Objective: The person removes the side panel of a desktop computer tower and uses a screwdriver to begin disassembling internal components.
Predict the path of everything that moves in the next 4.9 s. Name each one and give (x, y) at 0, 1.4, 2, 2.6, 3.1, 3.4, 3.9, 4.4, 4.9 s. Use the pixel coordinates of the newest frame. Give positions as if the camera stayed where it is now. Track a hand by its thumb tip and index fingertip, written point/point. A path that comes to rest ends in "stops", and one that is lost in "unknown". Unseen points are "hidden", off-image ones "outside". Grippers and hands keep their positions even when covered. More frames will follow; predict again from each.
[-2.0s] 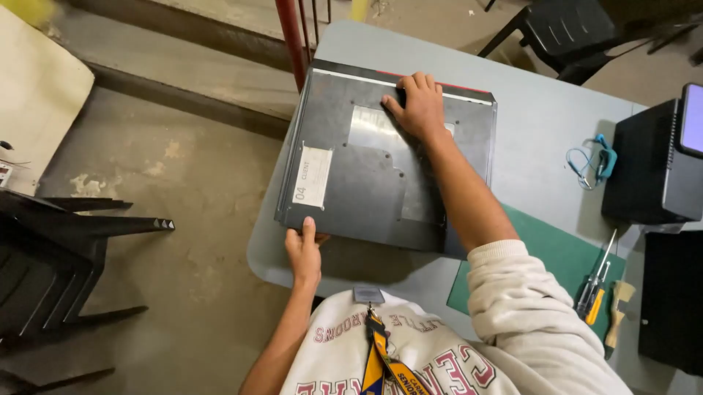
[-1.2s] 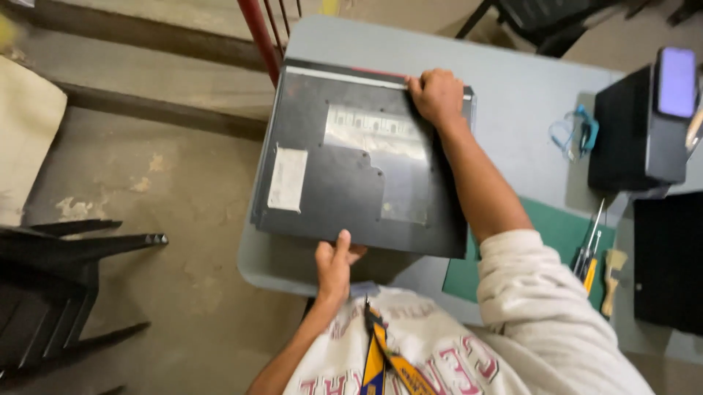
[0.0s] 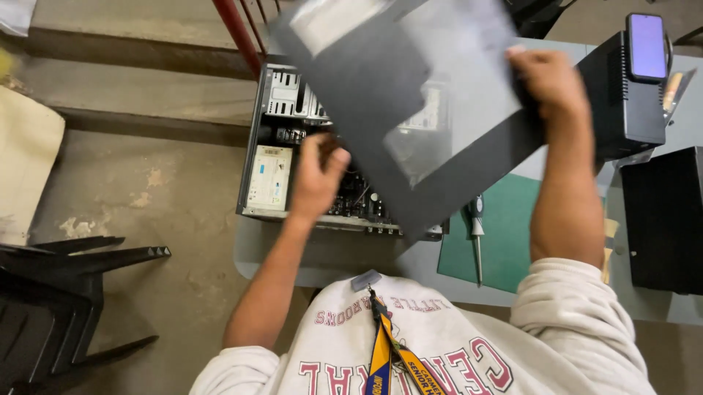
dark gray side panel with clear window: (409, 93) (301, 8) (297, 23) (302, 33) stops
desktop computer tower case: (346, 156) (346, 156) (346, 156) (372, 183) (366, 168) (365, 167) (364, 163) (364, 159) (360, 149)
left hand: (344, 152)/(334, 136) (336, 203)/(338, 195) (249, 124)/(256, 123) (284, 133)/(270, 114) (277, 122)/(268, 105) stops
right hand: (507, 50)/(513, 73) (355, 37)/(356, 37) (340, 92)/(337, 92) (448, 101)/(465, 87) (447, 161)/(452, 157) (450, 163)/(449, 159) (450, 162)/(450, 158) (449, 162)/(450, 156) (383, 197)/(371, 191)

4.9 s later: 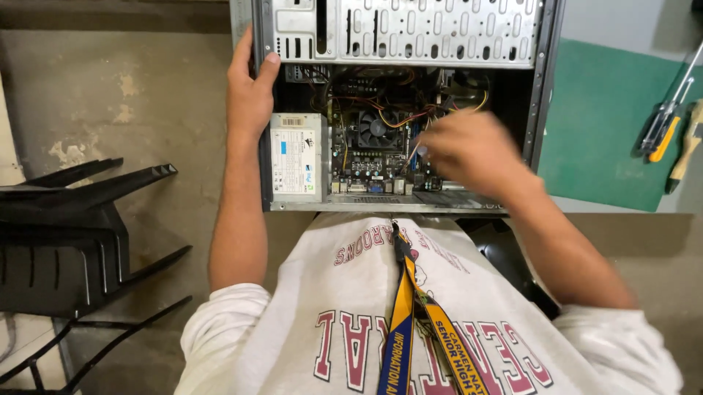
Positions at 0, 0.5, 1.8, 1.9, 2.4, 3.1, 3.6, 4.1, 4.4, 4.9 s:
screwdriver with blue-gray handle: hidden hidden (544, 122) (544, 122) (539, 120) (559, 118) stops
thin red, yellow and black wires: (420, 114) (420, 114) (420, 114) (420, 114) (420, 114) (420, 114) (424, 112) (433, 104) (432, 104) (428, 110)
right hand: (433, 148)/(417, 143) (412, 153)/(404, 149) (598, 107)/(607, 94) (572, 127)/(582, 117) (522, 117)/(550, 103) (596, 70)/(586, 78) (456, 125)/(459, 110) (468, 101)/(476, 77) (501, 78)/(514, 53) (416, 135)/(413, 117)

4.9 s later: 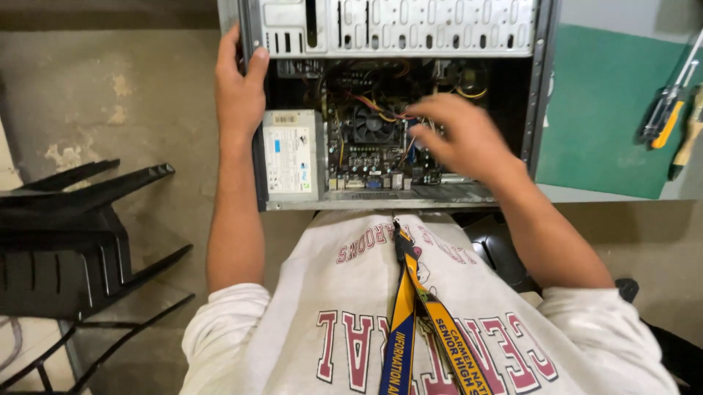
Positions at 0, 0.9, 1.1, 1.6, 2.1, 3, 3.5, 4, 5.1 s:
left hand: (259, 51)/(240, 21) (260, 49)/(246, 22) (261, 49)/(246, 22) (261, 47)/(243, 19) (258, 47)/(239, 18) (397, 94)/(385, 93) (386, 85)/(382, 80) (382, 87)/(382, 82) (376, 82)/(372, 96)
right hand: (411, 130)/(408, 111) (334, 182)/(344, 172) (331, 179)/(350, 174) (337, 172)/(354, 181) (332, 178)/(334, 175) (489, 138)/(485, 134) (497, 130)/(490, 130) (497, 128)/(492, 130) (486, 134)/(484, 134)

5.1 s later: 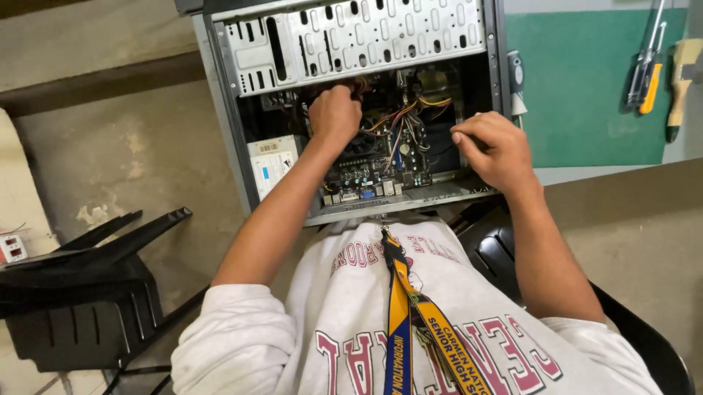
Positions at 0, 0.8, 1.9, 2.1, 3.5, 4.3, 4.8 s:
multicolored power cable bundle with black connector: (343, 88) (307, 100) (347, 98) (324, 120) (250, 62) (219, 72) (221, 71)
thin red, yellow and black wires: (402, 112) (402, 112) (402, 112) (402, 112) (402, 112) (402, 112) (385, 117)
left hand: (351, 103)/(350, 116) (323, 111)/(317, 101) (337, 109)/(337, 117) (352, 127)/(352, 131) (282, 91)/(239, 76) (246, 88)/(226, 75) (248, 88)/(227, 76)
right hand: (454, 133)/(453, 133) (453, 133)/(451, 132) (450, 136)/(448, 135) (449, 137)/(448, 136) (406, 152)/(409, 135) (328, 127)/(314, 123) (372, 139)/(376, 129)

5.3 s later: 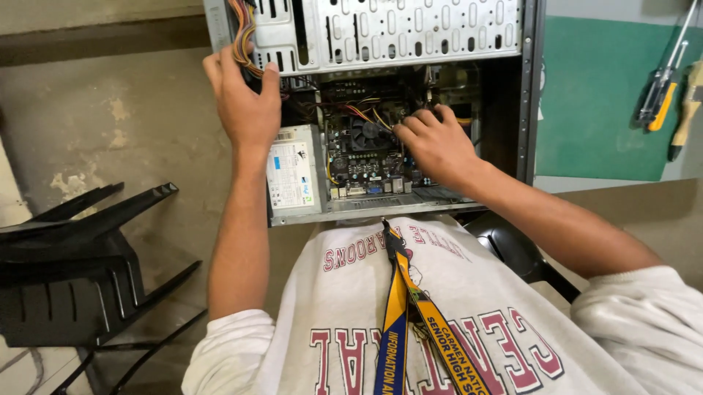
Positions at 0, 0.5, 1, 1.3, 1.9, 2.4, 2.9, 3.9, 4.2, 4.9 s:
desktop computer tower case: (393, 88) (393, 88) (393, 88) (393, 88) (393, 88) (393, 88) (393, 88) (382, 112) (395, 114) (379, 166)
screwdriver with blue-gray handle: (540, 105) (540, 105) (540, 105) (540, 105) (540, 105) (540, 105) (533, 117) (585, 164) (564, 246) (326, 313)
multicolored power cable bundle with black connector: (242, 35) (246, 37) (249, 33) (247, 37) (247, 39) (322, 32) (322, 32) (322, 32) (322, 32) hidden
left hand: (271, 65)/(255, 53) (275, 64)/(257, 52) (277, 64)/(253, 57) (271, 64)/(257, 56) (273, 62)/(256, 56) (278, 82)/(217, 37) (261, 109)/(246, 86) (264, 119)/(244, 96) (266, 109)/(253, 92) (329, 244)/(327, 232)
right hand: (420, 141)/(398, 129) (427, 99)/(438, 90) (413, 97)/(432, 113) (420, 101)/(429, 114) (416, 108)/(437, 116) (536, 104)/(535, 93) (519, 143)/(526, 141) (611, 142)/(603, 142) (574, 210)/(570, 203) (341, 275)/(330, 272)

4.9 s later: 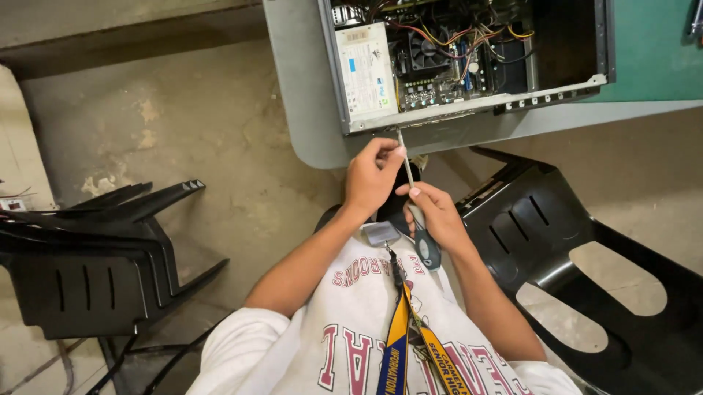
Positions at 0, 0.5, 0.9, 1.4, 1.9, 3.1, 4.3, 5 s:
screwdriver with blue-gray handle: (415, 206) (412, 214) (408, 211) (410, 219) (411, 222) (422, 225) (376, 217) (388, 207)
left hand: (403, 151)/(398, 145) (402, 146)/(402, 149) (407, 146)/(407, 148) (411, 155)/(407, 154) (410, 149)/(408, 151) (392, 132)/(400, 137) (370, 161)/(370, 160) (385, 151)/(377, 160)
right hand: (414, 191)/(400, 192) (411, 186)/(397, 197) (405, 188)/(396, 196) (402, 196)/(409, 197) (397, 188)/(408, 193) (403, 187)/(397, 196) (369, 194)/(367, 195) (382, 201)/(378, 198)

